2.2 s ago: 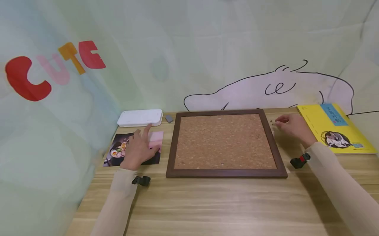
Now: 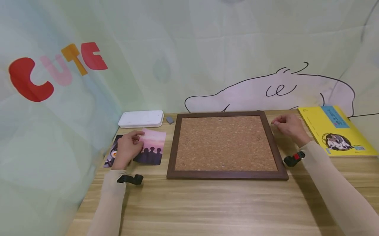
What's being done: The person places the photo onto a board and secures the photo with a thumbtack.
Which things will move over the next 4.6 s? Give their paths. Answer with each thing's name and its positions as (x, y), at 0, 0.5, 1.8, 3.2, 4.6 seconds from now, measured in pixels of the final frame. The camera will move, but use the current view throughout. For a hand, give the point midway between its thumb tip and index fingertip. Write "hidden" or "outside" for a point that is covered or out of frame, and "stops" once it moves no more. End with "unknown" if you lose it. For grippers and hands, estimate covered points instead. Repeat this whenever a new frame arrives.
pink sunset photo with silhouettes: (150, 147) (153, 141) (185, 132) (197, 139) (197, 140)
small metal thumbtack: (272, 123) (269, 117) (236, 119) (215, 124) (201, 127)
left hand: (137, 137) (139, 131) (169, 125) (179, 132) (181, 137)
right hand: (265, 123) (262, 118) (229, 120) (208, 124) (195, 127)

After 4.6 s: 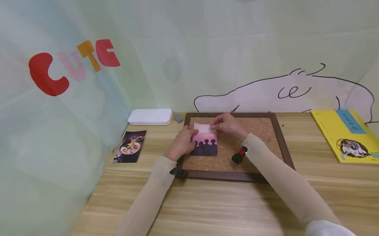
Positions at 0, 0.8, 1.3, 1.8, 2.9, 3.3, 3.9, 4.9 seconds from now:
left hand: (190, 136) (190, 136) (190, 136) (190, 136) (186, 133) (176, 127) (155, 130) (130, 133)
right hand: (203, 127) (199, 129) (198, 128) (199, 127) (205, 123) (222, 124) (245, 123) (276, 121)

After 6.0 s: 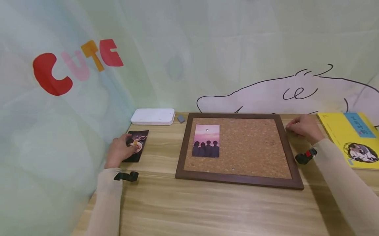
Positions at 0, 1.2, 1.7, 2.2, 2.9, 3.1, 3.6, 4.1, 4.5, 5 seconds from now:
dark ramen bowl photo: (136, 146) (140, 148) (141, 149) (144, 146) (151, 140) (154, 136) (166, 131) (184, 130) (187, 127) (187, 126)
small metal thumbtack: (287, 128) (286, 128) (286, 128) (285, 126) (282, 122) (279, 122) (275, 123) (270, 124) (265, 126) hidden
left hand: (128, 140) (131, 142) (132, 143) (132, 138) (137, 131) (140, 127) (151, 122) (169, 121) (172, 119) (172, 117)
right hand: (280, 127) (280, 128) (280, 128) (278, 125) (273, 122) (272, 122) (267, 124) (261, 126) (256, 128) (233, 137)

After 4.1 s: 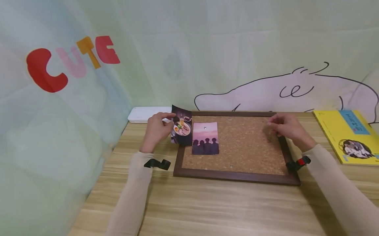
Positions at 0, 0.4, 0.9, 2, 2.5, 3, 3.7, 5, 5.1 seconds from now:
dark ramen bowl photo: (182, 127) (185, 124) (185, 122) (216, 132) (227, 135) (237, 137) (249, 139) (258, 140) (258, 140)
small metal thumbtack: (267, 121) (262, 123) hidden hidden hidden hidden (259, 127) stops
left hand: (166, 118) (170, 116) (170, 115) (202, 123) (211, 125) (220, 128) (232, 131) (240, 134) (240, 135)
right hand: (259, 123) (253, 125) (231, 134) (242, 128) (246, 127) (248, 128) stops

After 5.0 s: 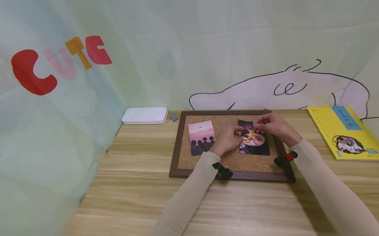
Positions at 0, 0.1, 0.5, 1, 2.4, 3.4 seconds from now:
left hand: (235, 133) (235, 133) (235, 133) (235, 134) (235, 134) (215, 140)

